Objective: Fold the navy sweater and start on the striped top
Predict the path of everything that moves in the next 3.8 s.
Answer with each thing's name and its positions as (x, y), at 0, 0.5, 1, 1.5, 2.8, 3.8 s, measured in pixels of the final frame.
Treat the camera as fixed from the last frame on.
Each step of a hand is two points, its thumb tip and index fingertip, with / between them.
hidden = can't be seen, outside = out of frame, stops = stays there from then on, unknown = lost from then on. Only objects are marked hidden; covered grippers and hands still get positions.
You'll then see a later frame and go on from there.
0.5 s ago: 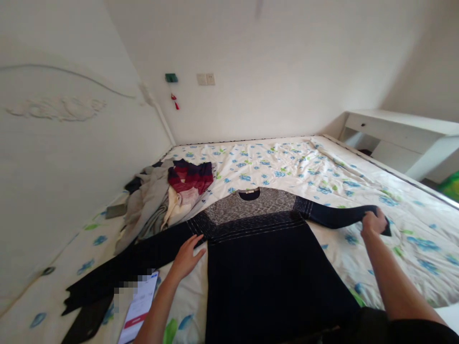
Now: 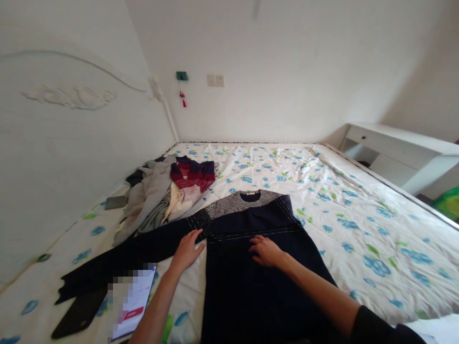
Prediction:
left hand: (202, 242)/(202, 230) (212, 245)/(218, 238) (214, 245)/(221, 234) (212, 250)/(214, 244) (118, 284)/(118, 276) (201, 180)/(204, 171)
right hand: (255, 255)/(248, 247) (295, 235)/(292, 225) (293, 231)/(294, 221) (295, 230)/(293, 230) (293, 257)/(290, 244) (282, 270)/(275, 260)

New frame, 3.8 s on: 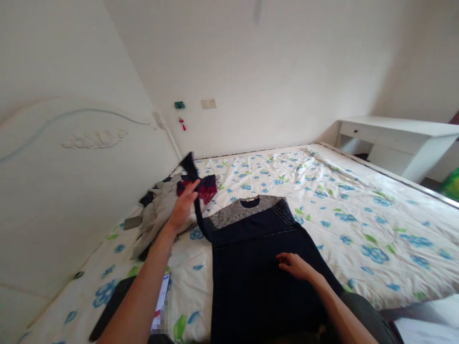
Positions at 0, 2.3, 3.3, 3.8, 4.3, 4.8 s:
left hand: (197, 193)/(200, 186) (220, 240)/(218, 240) (218, 223)/(216, 224) (221, 259)/(219, 261) unknown
right hand: (280, 266)/(275, 258) (292, 223)/(288, 220) (295, 235)/(298, 231) (305, 255)/(309, 250) (333, 305)/(330, 296) (317, 279)/(328, 277)

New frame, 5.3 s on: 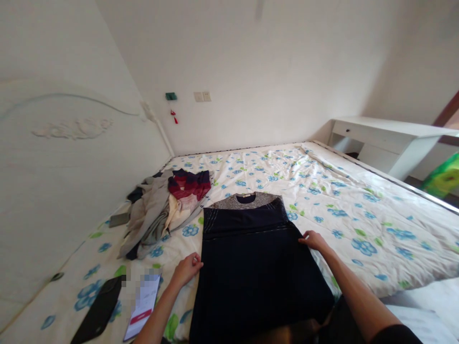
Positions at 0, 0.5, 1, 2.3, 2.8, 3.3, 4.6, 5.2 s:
navy sweater with grey speckled yoke: (252, 256) (252, 255) (253, 253) (252, 244) (251, 243) (254, 262) stops
left hand: (204, 263)/(199, 264) (205, 234)/(206, 229) (208, 230)/(209, 229) (220, 208)/(216, 206) (218, 200)/(214, 197) (203, 248)/(201, 247) (205, 261)/(206, 253) (225, 290)/(232, 292)
right hand: (299, 241)/(304, 242) (285, 218)/(285, 215) (285, 214)/(284, 211) (277, 207)/(282, 203) (274, 198)/(280, 197) unknown

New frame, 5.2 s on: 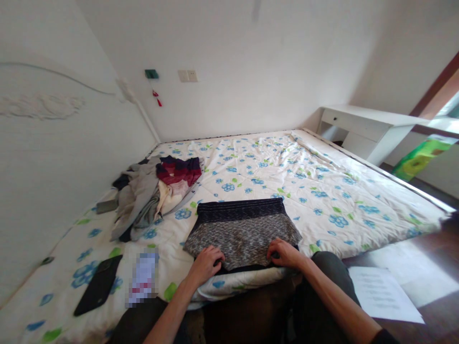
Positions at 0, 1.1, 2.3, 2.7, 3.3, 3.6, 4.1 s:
left hand: (217, 262)/(223, 263) (196, 236)/(192, 236) (201, 247)/(197, 247) (202, 249)/(197, 245) (204, 219)/(200, 218) (207, 213)/(206, 212) (201, 211)/(198, 212)
right hand: (274, 262)/(267, 261) (281, 218)/(284, 215) (281, 222)/(285, 221) (282, 219)/(286, 216) (280, 206)/(280, 206) (277, 200)/(276, 202) (278, 200)/(280, 201)

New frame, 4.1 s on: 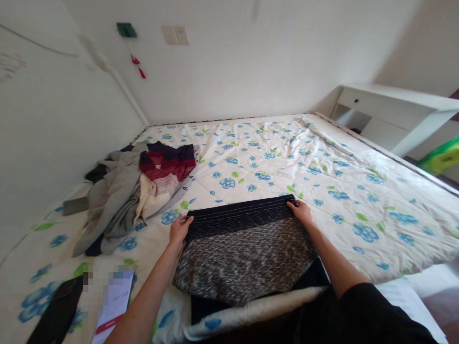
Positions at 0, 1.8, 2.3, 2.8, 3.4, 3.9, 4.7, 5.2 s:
right hand: (289, 202)/(291, 203) (271, 207)/(274, 199) (273, 202)/(273, 200) unknown

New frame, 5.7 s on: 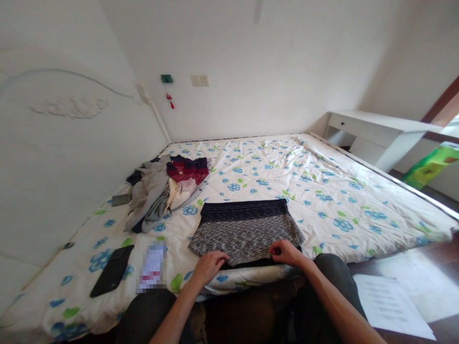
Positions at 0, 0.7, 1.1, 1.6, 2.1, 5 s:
left hand: (224, 260)/(228, 259) (202, 233)/(197, 233) (201, 221)/(198, 221) (201, 230)/(200, 218) (215, 230)/(215, 219) (238, 231)/(233, 228)
right hand: (274, 256)/(268, 255) (287, 217)/(286, 213) (285, 215)/(287, 217) (285, 217)/(287, 209) (275, 222)/(274, 212) (320, 216)/(316, 212)

